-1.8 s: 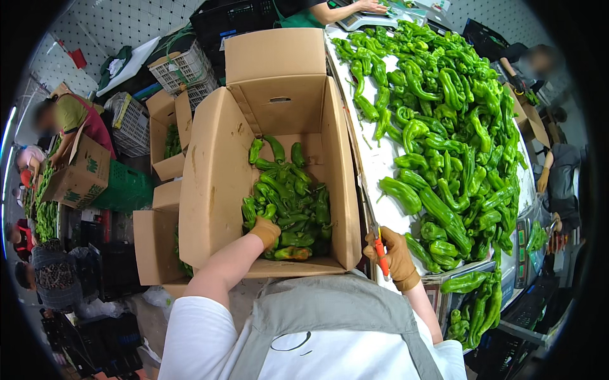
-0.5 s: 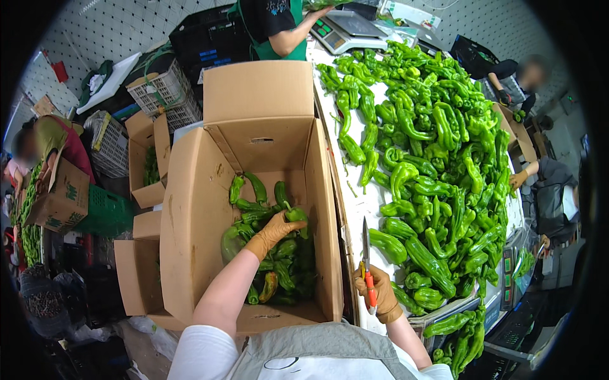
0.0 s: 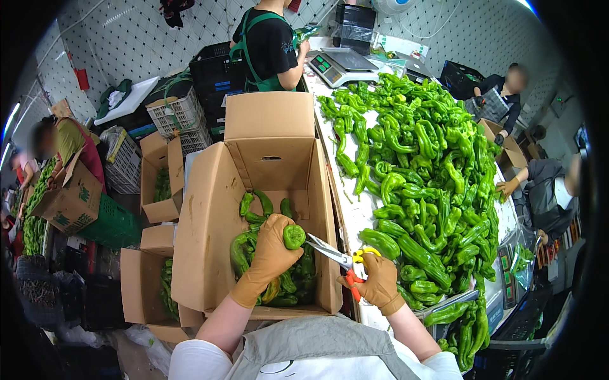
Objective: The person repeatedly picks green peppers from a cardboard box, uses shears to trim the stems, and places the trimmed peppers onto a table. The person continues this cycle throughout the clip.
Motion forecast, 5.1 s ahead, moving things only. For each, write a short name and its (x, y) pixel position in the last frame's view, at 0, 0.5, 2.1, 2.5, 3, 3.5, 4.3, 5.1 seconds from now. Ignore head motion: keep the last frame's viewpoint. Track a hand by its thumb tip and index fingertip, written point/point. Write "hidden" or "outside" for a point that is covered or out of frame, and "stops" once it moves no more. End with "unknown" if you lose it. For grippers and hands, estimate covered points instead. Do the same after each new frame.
shears with orange and yellow handles: (344, 261) (341, 266) (429, 244) (390, 241) (356, 257) (357, 257) (352, 259) (328, 253)
plump green pepper: (293, 237) (287, 256) (429, 223) hidden hidden hidden hidden hidden
left hand: (299, 246)/(293, 229) (294, 270)/(292, 248) (306, 245)/(308, 244) (269, 242)/(263, 233) (315, 264)/(315, 246) (262, 265)/(251, 249) (285, 271)/(280, 258) (305, 256)/(298, 248)
right hand: (342, 277)/(362, 262) (338, 283)/(355, 274) (410, 247)/(400, 244) (377, 244)/(372, 247) (336, 265)/(345, 261) (337, 269)/(346, 261) (334, 273)/(343, 261) (320, 265)/(328, 249)

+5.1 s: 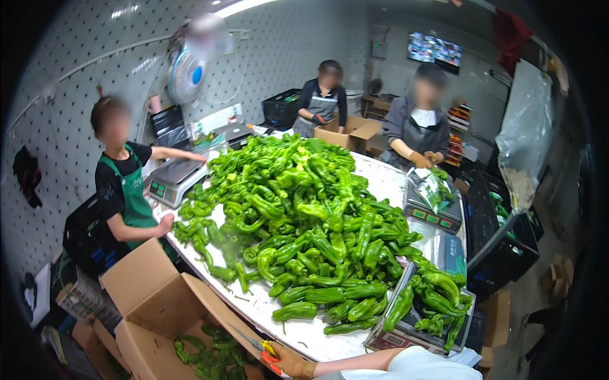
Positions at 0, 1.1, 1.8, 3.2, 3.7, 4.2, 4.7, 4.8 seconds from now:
shears with orange and yellow handles: (264, 350) (268, 337) (283, 330) (268, 353) (271, 353) (282, 334) (289, 335) (280, 338)
thick green pepper: hidden (247, 372) (254, 365) (223, 366) (232, 368) (245, 373) (258, 371) (264, 374)
left hand: (261, 355)/(252, 353) (263, 377)/(253, 357) (267, 369)/(258, 353) (215, 377)/(224, 366) (222, 377)/(234, 367) (239, 376)/(234, 362) (259, 377)/(240, 363) (269, 379)/(246, 363)
right hand: (267, 361)/(261, 347) (264, 350)/(262, 355) (273, 346)/(274, 348) (271, 376)/(275, 346) (273, 370)/(280, 353) (267, 364)/(272, 352) (275, 361)/(275, 350) (276, 362)/(275, 353)

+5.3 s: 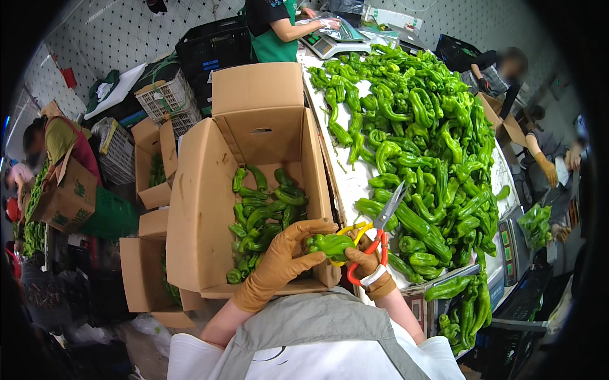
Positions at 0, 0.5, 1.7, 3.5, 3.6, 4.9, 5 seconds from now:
shears with orange and yellow handles: (375, 229) (355, 236) (335, 251) (403, 233) (395, 239) (364, 251) (363, 244)
thick green pepper: (331, 246) (331, 253) (329, 274) hidden hidden hidden hidden
long green pepper: hidden hidden hidden hidden hidden (297, 221) (301, 209)
left hand: (325, 254)/(329, 224) (315, 253)/(320, 240) (323, 260)/(319, 251) (252, 265)/(247, 266) (251, 266)/(246, 267) (293, 232)/(291, 222) (304, 220)/(300, 209)
right hand: (345, 252)/(352, 236) (346, 249)/(326, 245) (333, 258)/(319, 266) (390, 238)/(384, 246) (384, 246)/(382, 252) (351, 266)/(365, 258) (349, 261)/(366, 246)

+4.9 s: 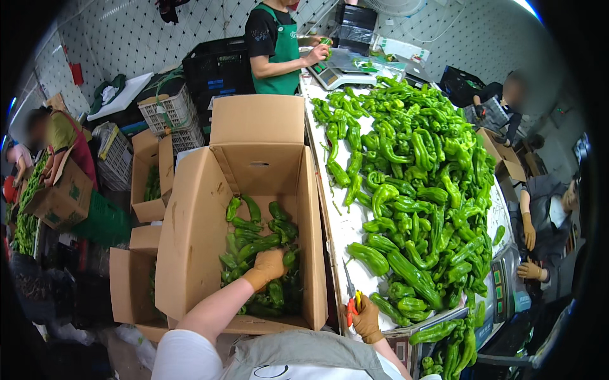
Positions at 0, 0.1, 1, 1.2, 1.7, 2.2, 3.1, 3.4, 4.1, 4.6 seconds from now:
shears with orange and yellow handles: (353, 294) (352, 289) (361, 278) (361, 278) (369, 277) (357, 277) (327, 284) (325, 286) (419, 270) (324, 276)
long green pepper: (288, 258) (293, 252) (292, 294) (296, 291) (302, 272) (297, 278) (289, 307) (291, 313) (394, 252) hidden
left hand: (283, 270)/(282, 259) (295, 264)/(292, 252) (288, 304)/(292, 279) (297, 294)/(299, 270) (308, 299)/(304, 266) (298, 285)/(297, 266) (285, 284)/(292, 275) (287, 295)/(299, 286) (242, 234)/(255, 234) (260, 230)/(254, 222)
right hand: (339, 308)/(353, 301) (337, 305)/(355, 291) (328, 291)/(329, 288) (329, 291)/(331, 289) (333, 283)/(338, 284) (327, 287)/(336, 286) (306, 302)/(313, 300) (307, 300)/(313, 301) (405, 273)/(400, 265) (317, 285)/(326, 276)

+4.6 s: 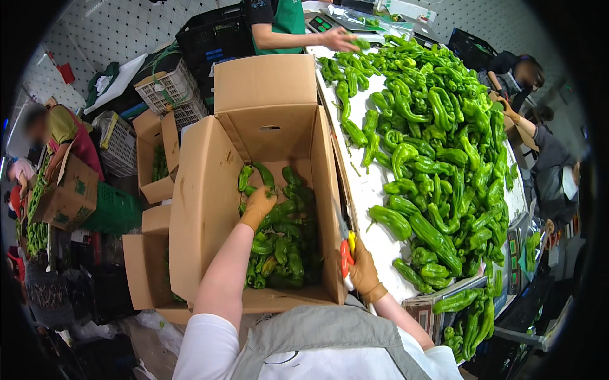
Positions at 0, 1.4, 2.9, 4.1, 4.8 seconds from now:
shears with orange and yellow handles: (346, 242) (354, 241) (346, 253) (394, 241) (395, 243)
broad tapered green pepper: hidden (301, 207) (293, 224) (333, 237) (332, 244)
curved green pepper: hidden (289, 228) (301, 267) (305, 264) (297, 248)
left hand: (274, 196)/(268, 189) (303, 231)/(303, 198) (308, 244)/(307, 230) (325, 259)/(315, 220) (314, 244)/(312, 220)
right hand: (340, 253)/(348, 242) (345, 262)/(366, 242) (344, 273)/(365, 248) (344, 260)/(367, 243) (367, 253)/(369, 251)

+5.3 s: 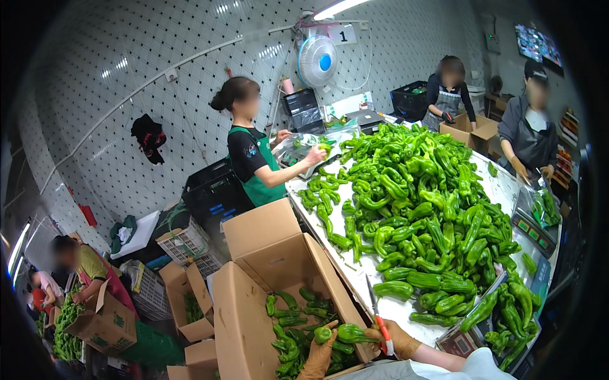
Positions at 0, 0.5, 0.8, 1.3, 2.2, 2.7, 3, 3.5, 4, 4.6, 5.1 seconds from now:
shears with orange and yellow handles: (379, 319) (407, 294) (360, 312) (372, 296) (368, 298) (371, 296) (374, 295) (369, 305) (368, 304) (361, 308) (363, 309)
curved green pepper: (327, 337) (316, 334) (321, 330) (325, 315) (336, 306) (339, 302) (344, 299) (332, 316) (335, 331) (334, 323) (334, 329)
left hand: (335, 330)/(337, 325) (318, 327)/(330, 324) (323, 321)/(333, 322) (342, 319)/(337, 304) (343, 322)/(335, 305) (337, 327)/(346, 309) (312, 319)/(312, 304) (322, 315)/(315, 303) (318, 316)/(317, 316) (318, 317)/(319, 308) (308, 332)/(311, 323)
right hand: (365, 331)/(372, 333) (388, 305)/(388, 305) (349, 326)/(357, 328) (350, 320)/(359, 313) (352, 319)/(356, 317) (351, 317)/(356, 317) (353, 317)/(360, 315) (349, 323)/(362, 315) (353, 317)/(361, 318) (346, 336)/(356, 324) (353, 322)/(351, 327)

